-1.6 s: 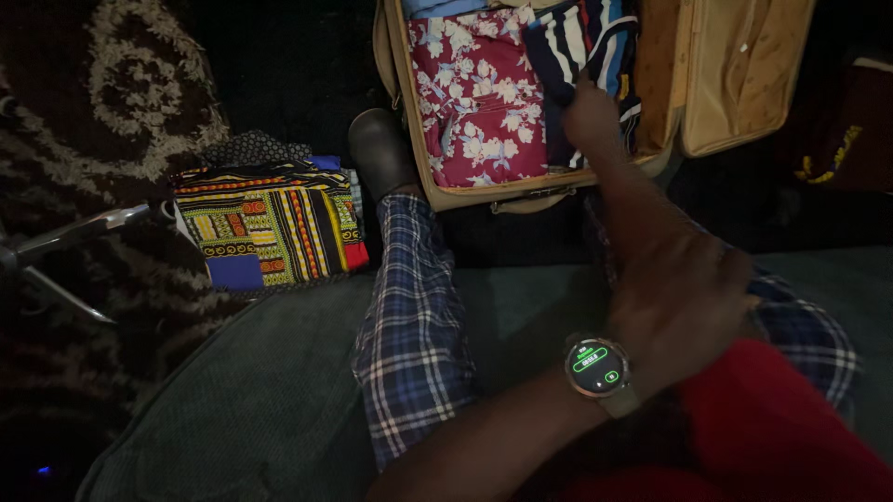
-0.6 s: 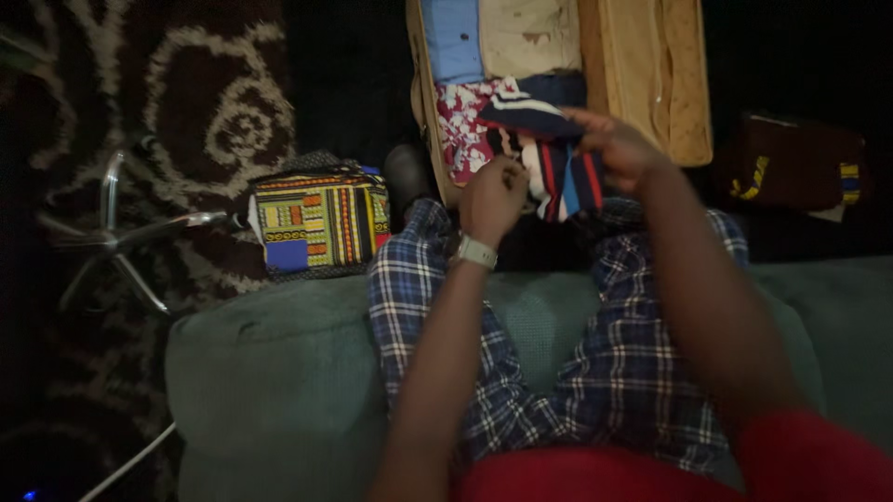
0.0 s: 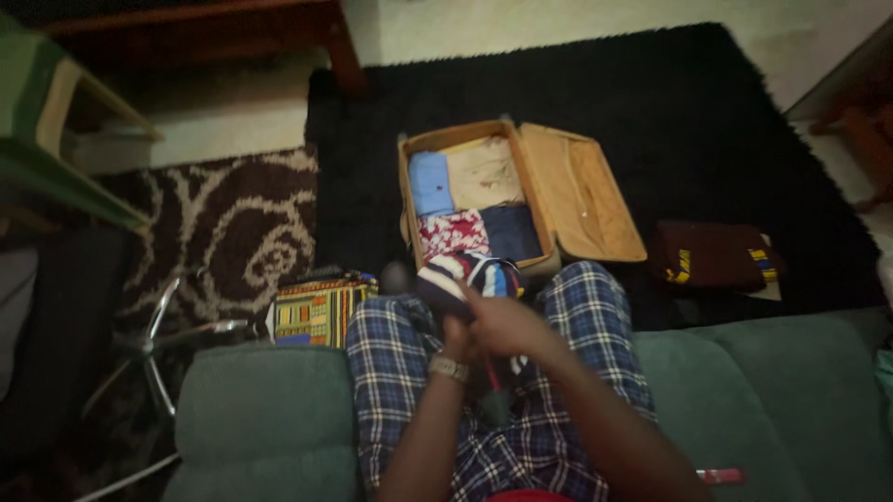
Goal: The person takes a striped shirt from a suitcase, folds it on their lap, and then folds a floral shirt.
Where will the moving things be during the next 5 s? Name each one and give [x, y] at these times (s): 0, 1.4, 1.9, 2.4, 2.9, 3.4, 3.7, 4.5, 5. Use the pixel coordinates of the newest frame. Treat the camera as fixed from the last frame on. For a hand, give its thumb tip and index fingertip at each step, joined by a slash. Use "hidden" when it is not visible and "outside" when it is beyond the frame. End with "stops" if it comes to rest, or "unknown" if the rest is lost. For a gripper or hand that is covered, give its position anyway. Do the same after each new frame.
navy striped shirt: [467, 286] [522, 351] [551, 361] [566, 364] [574, 372] [581, 369] [590, 372] [423, 437] [428, 431]
left hand: [457, 289]/[464, 277] [481, 349]/[506, 336] [502, 357]/[552, 352] [515, 373]/[580, 367] [487, 361]/[552, 340] [520, 386]/[537, 368] [518, 386]/[482, 357] [406, 442]/[422, 417] [388, 447]/[413, 420]
right hand: [477, 338]/[461, 279] [538, 354]/[519, 327] [569, 333]/[548, 301] [585, 334]/[562, 300] [600, 335]/[575, 300] [610, 333]/[584, 294] [608, 336]/[581, 295] [385, 453]/[378, 404] [390, 442]/[394, 386]

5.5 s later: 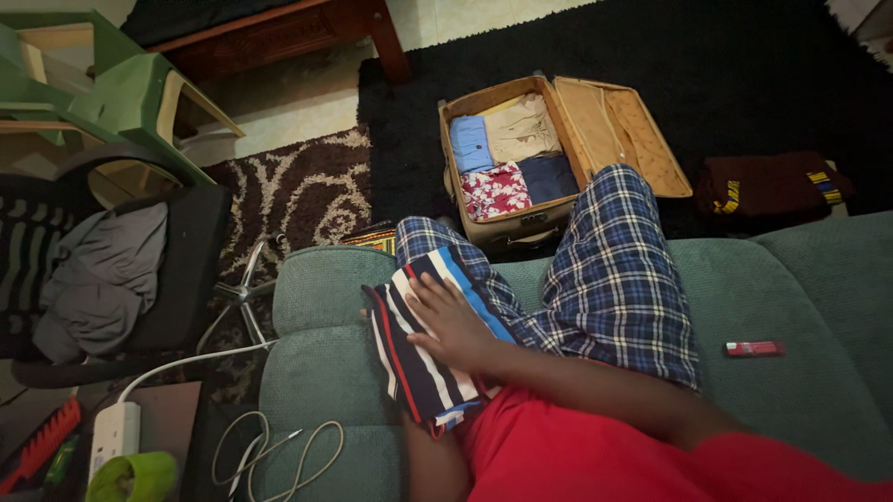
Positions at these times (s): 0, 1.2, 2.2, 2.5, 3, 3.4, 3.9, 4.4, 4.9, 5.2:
navy striped shirt: [437, 339] [445, 326] [459, 326] [459, 325] [464, 324] [455, 315] [463, 315] [465, 315] [466, 309] [457, 307]
left hand: [375, 334]/[406, 312] [395, 309]/[384, 292] [423, 324]/[421, 306] [418, 328]/[414, 306] [451, 307]/[414, 274] [475, 298]/[416, 263] [425, 305]/[416, 275] [439, 303]/[423, 277] [466, 308]/[435, 280] [463, 349]/[441, 311]
right hand: [409, 339]/[407, 296] [417, 325]/[421, 280] [423, 316]/[426, 273] [424, 313]/[428, 271] [446, 308]/[438, 273] [469, 284]/[457, 262] [477, 280]/[463, 274] [473, 282]/[457, 285] stops

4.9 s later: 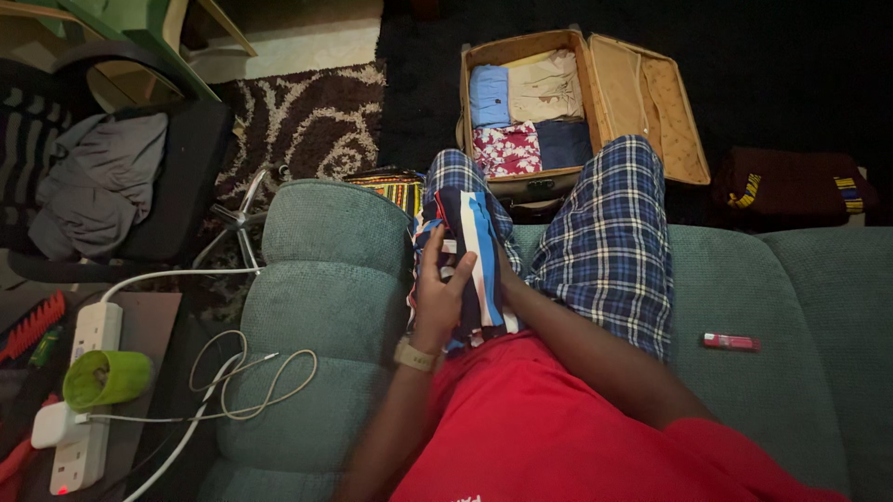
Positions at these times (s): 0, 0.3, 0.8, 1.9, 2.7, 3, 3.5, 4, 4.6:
navy striped shirt: [467, 262] [459, 259] [456, 255] [469, 258] [470, 260] [470, 260] [471, 261] [473, 250] [480, 246]
left hand: [472, 257]/[444, 226] [461, 298]/[444, 258] [464, 330]/[451, 284] [530, 320]/[526, 255] [542, 299]/[523, 262] [526, 306]/[524, 258] [515, 291]/[515, 257] [528, 282]/[524, 258] [528, 286]/[521, 270]
right hand: [476, 235]/[456, 232] [472, 238]/[458, 235] [476, 228]/[461, 230] [499, 220]/[474, 221] [512, 224]/[486, 225] [512, 222]/[486, 222] [514, 213]/[486, 213] [521, 206]/[492, 205] [529, 195]/[497, 190]

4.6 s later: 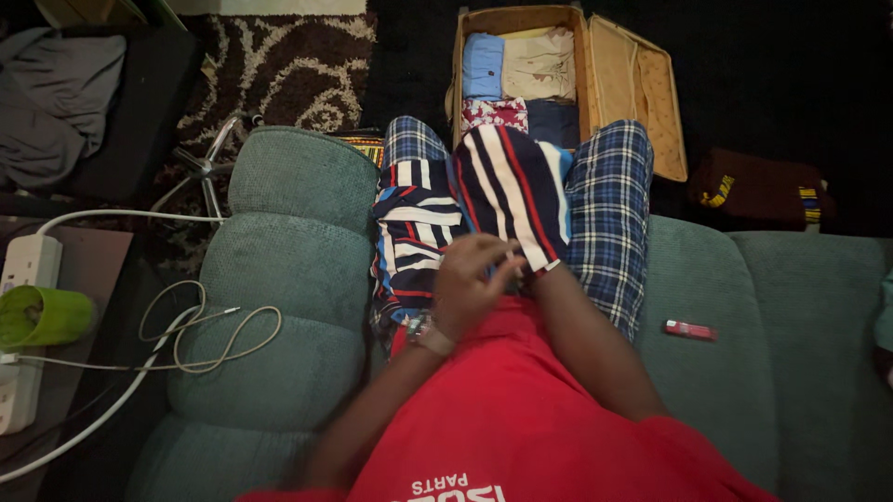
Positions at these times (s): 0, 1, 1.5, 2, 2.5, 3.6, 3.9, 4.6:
navy striped shirt: [472, 220] [520, 224] [532, 227] [526, 230] [524, 228] [535, 224] [541, 234] [520, 230]
left hand: [520, 264]/[515, 247] [414, 228]/[398, 238] [417, 211]/[426, 210] [410, 185]/[420, 210] [413, 184]/[412, 177] [432, 137]/[431, 134] [411, 167]/[407, 165] [414, 257]/[408, 248]
right hand: [524, 175]/[492, 167] [587, 186]/[550, 168] [602, 197]/[566, 177] [597, 194]/[561, 175] [593, 189]/[555, 170] [634, 195]/[597, 173] [691, 208]/[644, 186] [620, 258]/[626, 233]

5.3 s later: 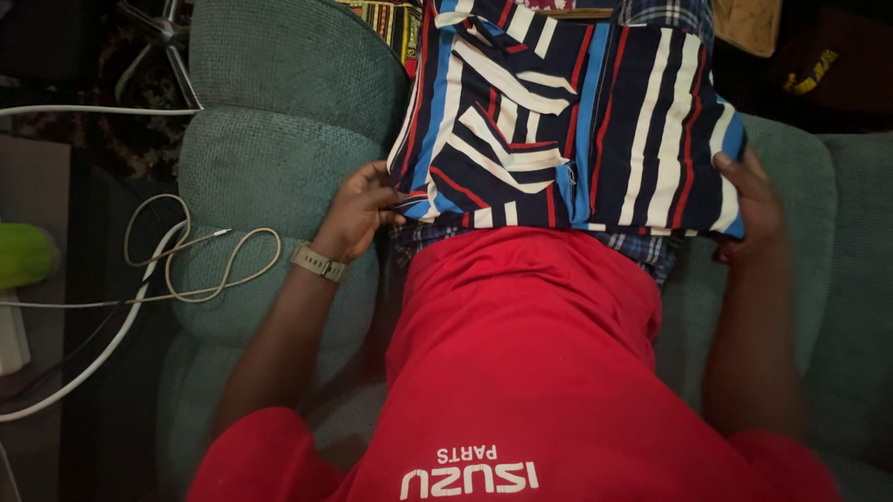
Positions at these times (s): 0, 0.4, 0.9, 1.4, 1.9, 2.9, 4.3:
navy striped shirt: [569, 123] [552, 124] [548, 125] [546, 126] [557, 128] [559, 119] [584, 101]
left hand: [398, 189]/[400, 165] [400, 184]/[383, 158] [460, 190]/[425, 148] [443, 158]/[438, 152] [437, 146]/[435, 138] [411, 112]/[392, 106] outside
right hand: [710, 156]/[723, 129] [726, 160]/[765, 128] [532, 174]/[549, 148] [531, 159]/[545, 139] [484, 166]/[484, 109] [724, 119]/[764, 88] [796, 44]/[805, 35]

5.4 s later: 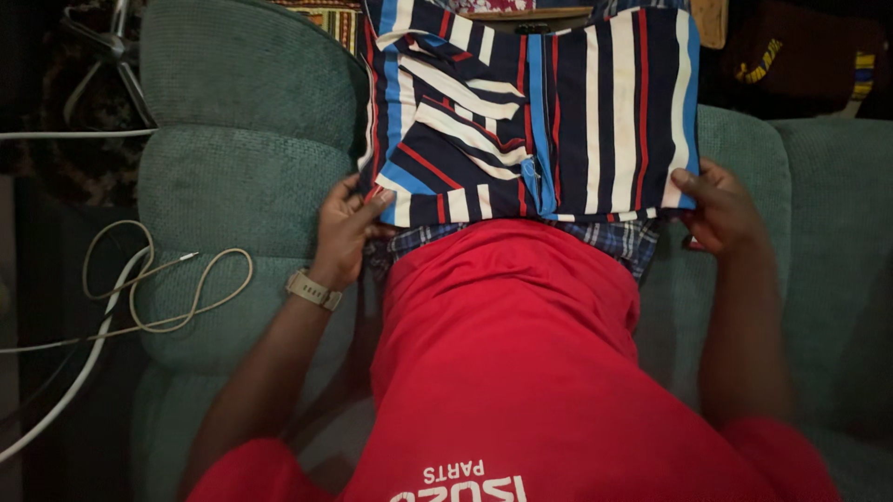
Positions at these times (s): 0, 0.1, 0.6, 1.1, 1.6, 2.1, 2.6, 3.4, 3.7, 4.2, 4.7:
navy striped shirt: [530, 119] [529, 117] [530, 126] [534, 119] [524, 124] [516, 121] [519, 122] [504, 120] [508, 125] [524, 119] [523, 115]
left hand: [384, 195]/[374, 174] [379, 192]/[366, 168] [381, 205]/[361, 183] [474, 195]/[440, 147] [620, 254]/[639, 205] [617, 255]/[631, 212] [661, 245]/[693, 229] [531, 176]/[517, 149] [548, 59]/[542, 56] [587, 32]/[575, 29] [565, 14]/[557, 16]
right hand: [674, 173]/[665, 159] [674, 175]/[668, 162] [666, 196]/[670, 177] [689, 115]/[737, 76] [641, 71]/[695, 15] [662, 34]/outside [736, 61]/[740, 56] [579, 145]/[610, 91] [576, 149]/[601, 101] [580, 151]/[593, 118] [602, 122]/[608, 99]

